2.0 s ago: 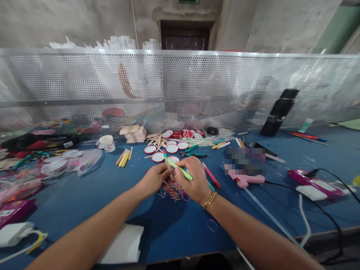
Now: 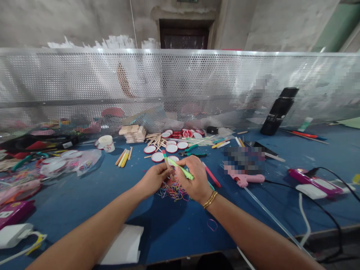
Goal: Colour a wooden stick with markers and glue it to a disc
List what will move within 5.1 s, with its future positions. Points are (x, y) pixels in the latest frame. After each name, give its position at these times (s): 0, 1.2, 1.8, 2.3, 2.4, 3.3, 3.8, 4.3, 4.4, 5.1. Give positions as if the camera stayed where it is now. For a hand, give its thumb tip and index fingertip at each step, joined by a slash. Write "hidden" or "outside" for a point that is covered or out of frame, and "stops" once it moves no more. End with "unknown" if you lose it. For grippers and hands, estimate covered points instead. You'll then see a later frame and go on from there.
light green marker: (181, 170) (179, 170) (181, 170) (179, 170) (181, 169) (207, 137) (200, 159) (199, 165) (199, 166) (192, 164)
left hand: (179, 170)/(174, 175) (180, 170)/(173, 176) (179, 170)/(174, 176) (179, 171)/(174, 176) (178, 170)/(174, 175) (171, 162)/(172, 170) (171, 164)/(172, 172) stops
right hand: (177, 167)/(176, 168) (177, 168)/(176, 170) (178, 167)/(176, 168) (177, 168)/(176, 169) (178, 167)/(177, 168) (208, 144)/(207, 136) (206, 163)/(206, 166) (204, 167)/(205, 169) (205, 168)/(206, 171) (193, 166)/(196, 165)

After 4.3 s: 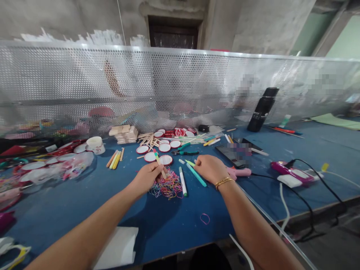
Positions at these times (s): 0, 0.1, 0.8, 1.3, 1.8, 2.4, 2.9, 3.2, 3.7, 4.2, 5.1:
wooden stick with coloured bands: (159, 162) (159, 162) (160, 162) (159, 162) (159, 163) (154, 156) (158, 156) (155, 152) (162, 157) (160, 159) (163, 162)
light green marker: (191, 164) (191, 164) (184, 163) (192, 174) (192, 174) (192, 174) (192, 174) (192, 174) hidden hidden hidden
white marker with green end: (183, 181) (183, 181) (183, 181) (183, 181) (183, 184) (180, 174) (183, 155) (203, 144) (189, 160) (188, 156) (179, 171)
left hand: (165, 165)/(166, 173) (166, 166)/(166, 173) (166, 166)/(167, 174) (167, 165)/(166, 173) (166, 166)/(166, 174) (160, 160)/(162, 165) (168, 160)/(164, 167) (165, 158)/(160, 166) (166, 160)/(165, 167) (165, 162)/(167, 166) (171, 167)/(170, 176)
right hand: (197, 165)/(198, 167) (197, 166)/(198, 169) (186, 165)/(189, 164) (181, 159)/(176, 158) (184, 173)/(181, 176) (184, 172)/(183, 172) (174, 157)/(175, 160) (192, 143)/(194, 149) (175, 162)/(176, 155) (181, 155)/(177, 151) (172, 169)/(173, 170)

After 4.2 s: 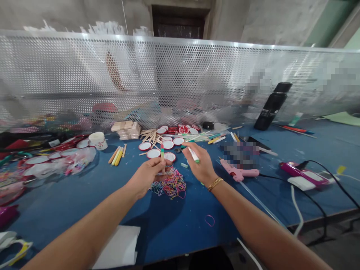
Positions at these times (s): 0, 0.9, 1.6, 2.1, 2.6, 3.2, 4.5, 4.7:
wooden stick with coloured bands: (163, 157) (167, 160) (166, 160) (167, 160) (166, 161) stops
white marker with green end: (193, 154) (184, 171) (185, 169) (183, 171) (184, 170) (184, 170) (187, 160) (190, 157)
left hand: (168, 160)/(170, 164) (175, 166)/(173, 174) (176, 165)/(173, 174) (174, 166)/(172, 176) (175, 165)/(173, 174) (174, 165)/(173, 174) (180, 172)/(176, 184) (177, 170)/(175, 181)
right hand: (185, 153)/(181, 149) (176, 167)/(177, 169) (177, 165)/(179, 168) (174, 167)/(176, 170) (176, 165)/(178, 168) (176, 165)/(178, 168) (173, 163)/(178, 156) (188, 152)/(180, 150)

